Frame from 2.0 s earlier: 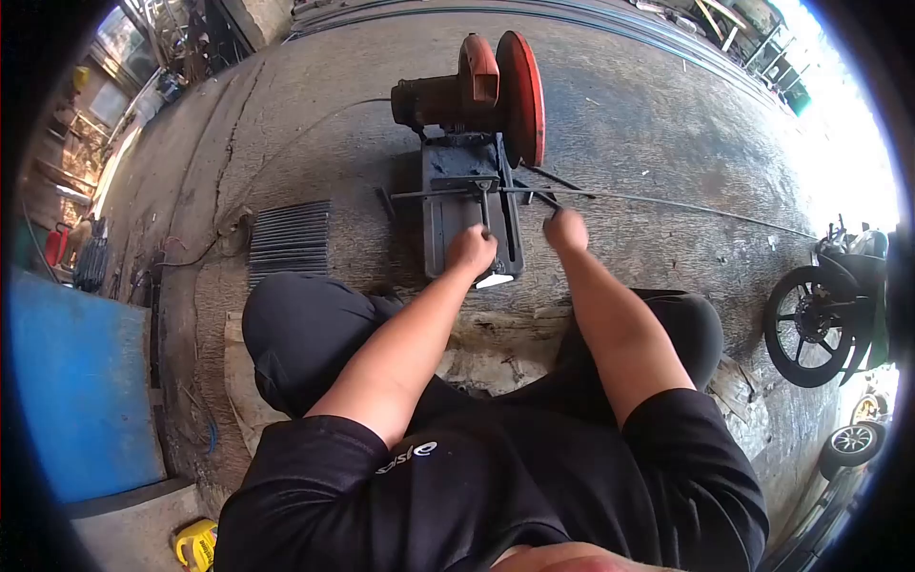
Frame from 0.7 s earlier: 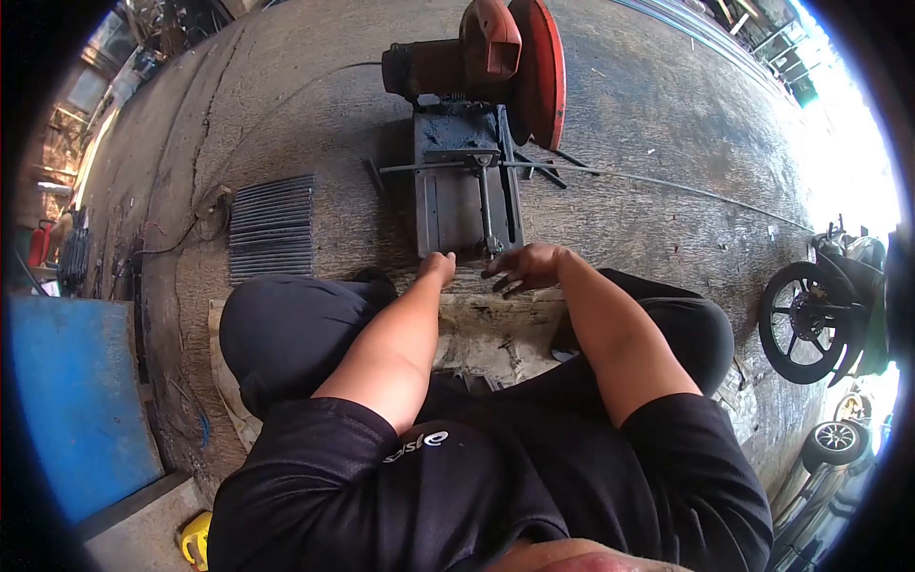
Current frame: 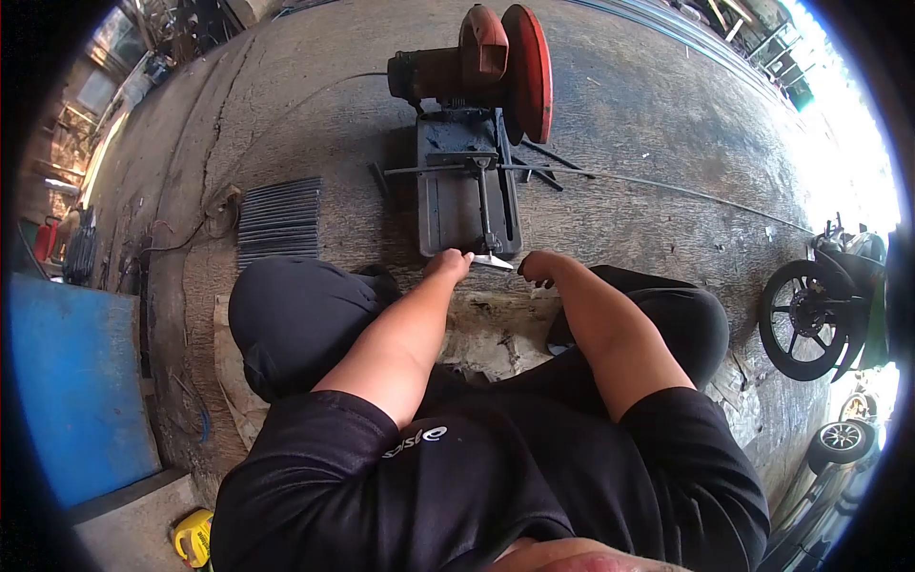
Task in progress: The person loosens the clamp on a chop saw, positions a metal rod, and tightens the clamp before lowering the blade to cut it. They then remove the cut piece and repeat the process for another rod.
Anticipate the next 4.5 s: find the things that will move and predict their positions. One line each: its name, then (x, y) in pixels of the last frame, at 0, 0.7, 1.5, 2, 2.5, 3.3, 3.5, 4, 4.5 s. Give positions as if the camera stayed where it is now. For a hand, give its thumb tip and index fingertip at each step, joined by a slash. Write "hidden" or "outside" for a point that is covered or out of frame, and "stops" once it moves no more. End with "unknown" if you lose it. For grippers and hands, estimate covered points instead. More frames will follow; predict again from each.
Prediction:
left hand: (472, 255)/(456, 260) (473, 239)/(461, 250) (466, 248)/(453, 251) (483, 269)/(468, 261) (487, 250)/(468, 251) (483, 241)/(469, 246) (487, 263)/(468, 253) stops
right hand: (526, 275)/(526, 278) (520, 257)/(512, 258) (519, 265)/(508, 263) (523, 263)/(516, 265) (529, 261)/(520, 263) (526, 253)/(520, 250) (525, 264)/(518, 263) (516, 265)/(503, 264) (518, 266)/(509, 268)

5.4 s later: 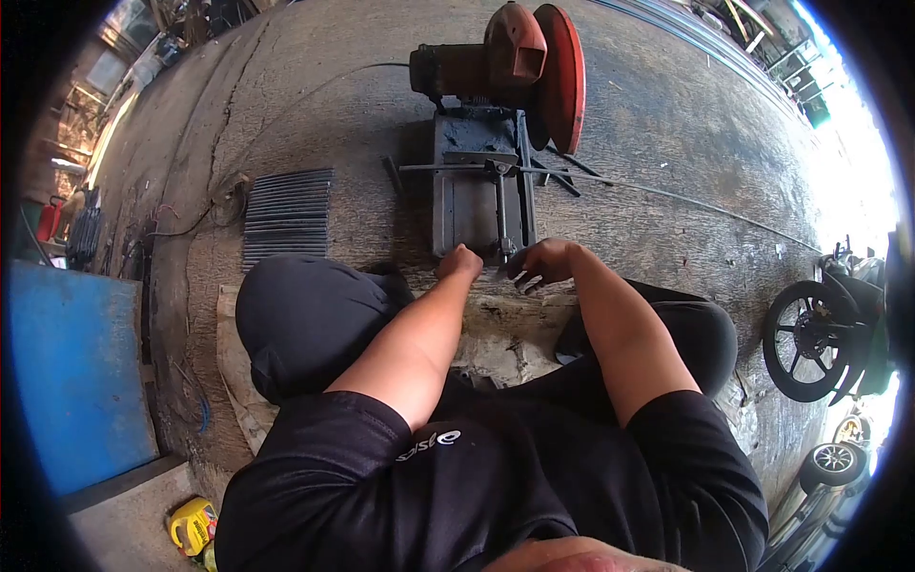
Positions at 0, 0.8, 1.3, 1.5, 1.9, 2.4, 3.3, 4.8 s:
short metal rod: (395, 176) (395, 176) (395, 176) (395, 176) (378, 196) (360, 214) (352, 206) (539, 107)
left hand: (470, 260)/(463, 255) (388, 197)/(385, 200) (384, 218)/(383, 226) (379, 219)/(379, 227) (383, 214)/(383, 221) (382, 221)/(383, 227) (361, 209)/(369, 216) (511, 19)/(551, 44)
right hand: (523, 268)/(508, 272) (421, 238)/(421, 231) (412, 208)/(423, 220) (406, 223)/(420, 222) (383, 234)/(386, 234) (367, 245)/(373, 241) (380, 254)/(384, 242) (535, 136)/(527, 133)

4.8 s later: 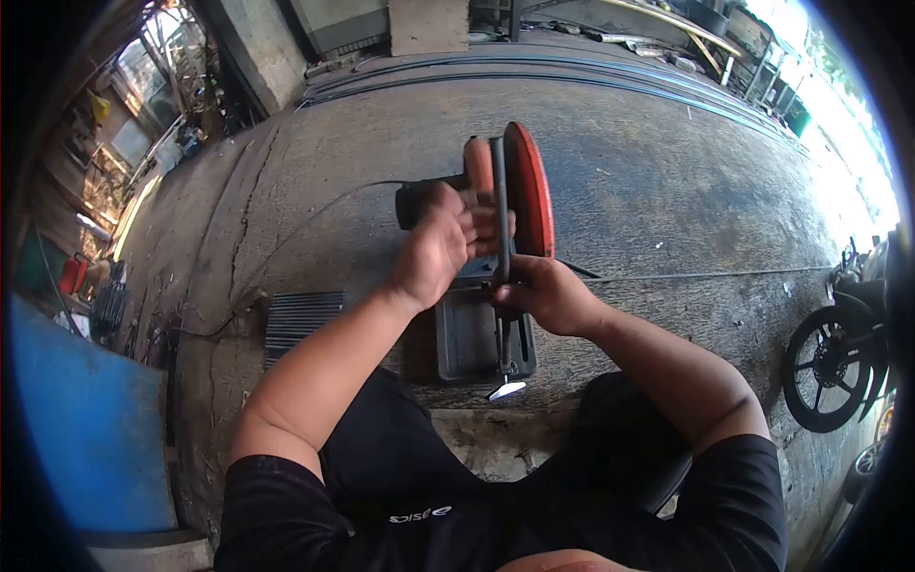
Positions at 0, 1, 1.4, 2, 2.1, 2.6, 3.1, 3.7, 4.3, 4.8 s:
short metal rod: (503, 257) (435, 309) (465, 294) (504, 342) (512, 347) (519, 348) (522, 347) (481, 352) (464, 330) (519, 345)
left hand: (452, 197)/(499, 203) (359, 182)/(481, 185) (323, 185)/(375, 190) (399, 260)/(417, 272) (395, 295)/(418, 300) (421, 328)/(440, 336) (430, 332)/(445, 347) (460, 337)/(459, 323) (491, 347)/(482, 341) (464, 350)/(462, 352)
right hand: (498, 294)/(494, 288) (459, 335)/(456, 326) (482, 317)/(484, 307) (510, 342)/(516, 343) (514, 344)/(521, 344) (528, 345)/(535, 344) (536, 346)/(538, 334) (475, 334)/(470, 338) (471, 334)/(478, 320) (545, 351)/(542, 344)

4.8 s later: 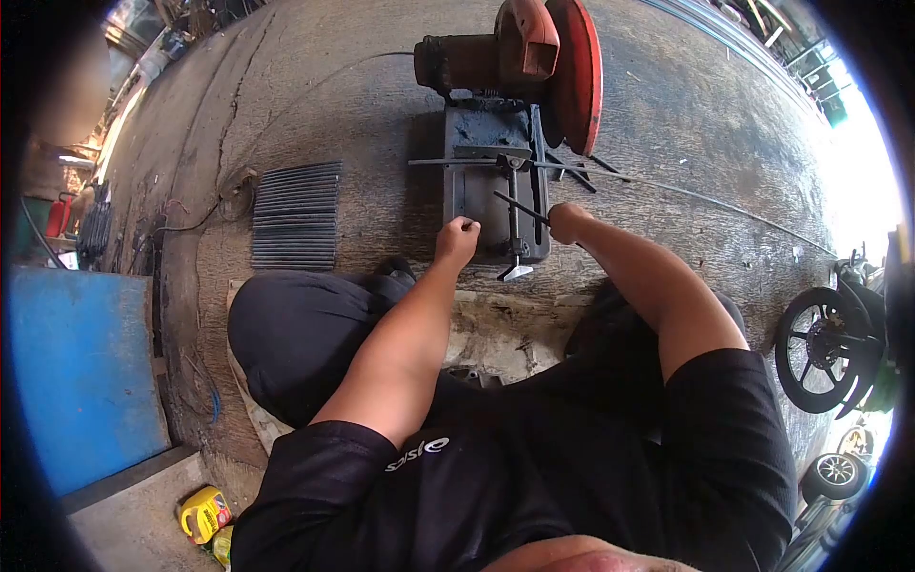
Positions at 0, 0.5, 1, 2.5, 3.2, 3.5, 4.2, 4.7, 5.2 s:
short metal rod: (543, 220) (472, 186) (492, 139) (580, 164) (693, 154) (670, 132) (631, 149) (630, 152) (621, 146)
left hand: (475, 224)/(471, 227) (431, 151)/(454, 150) (482, 90)/(494, 88) outside/(666, 62) (640, 32)/(644, 65) outside (553, 8)/(539, 21) (554, 11)/(543, 28) (554, 11)/(546, 29)
right hand: (563, 235)/(560, 229) (482, 204)/(477, 203) (492, 179)/(486, 173) (579, 199)/(563, 187) (704, 140)/(672, 160) (670, 130)/(669, 138) (615, 139)/(615, 145) (608, 144)/(609, 151) (601, 138)/(600, 144)

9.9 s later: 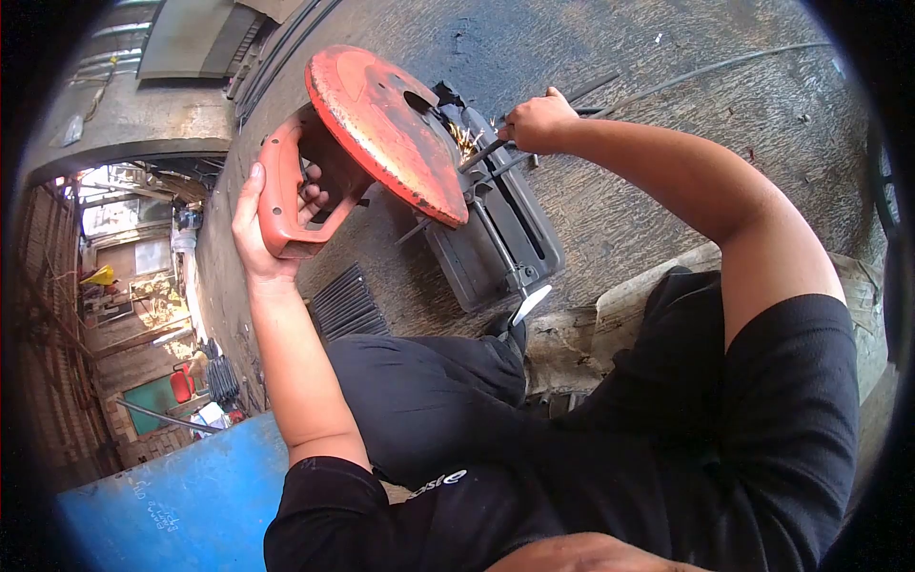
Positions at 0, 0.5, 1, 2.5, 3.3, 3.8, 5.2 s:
short metal rod: (539, 122) (538, 123) (538, 123) (531, 167) (538, 208) (531, 228) (531, 215)
right hand: (504, 136)/(519, 134) (505, 135)/(519, 133) (505, 136)/(518, 132) (525, 174)/(534, 159) (524, 201)/(525, 207) (512, 209)/(512, 226) (510, 216)/(517, 199)

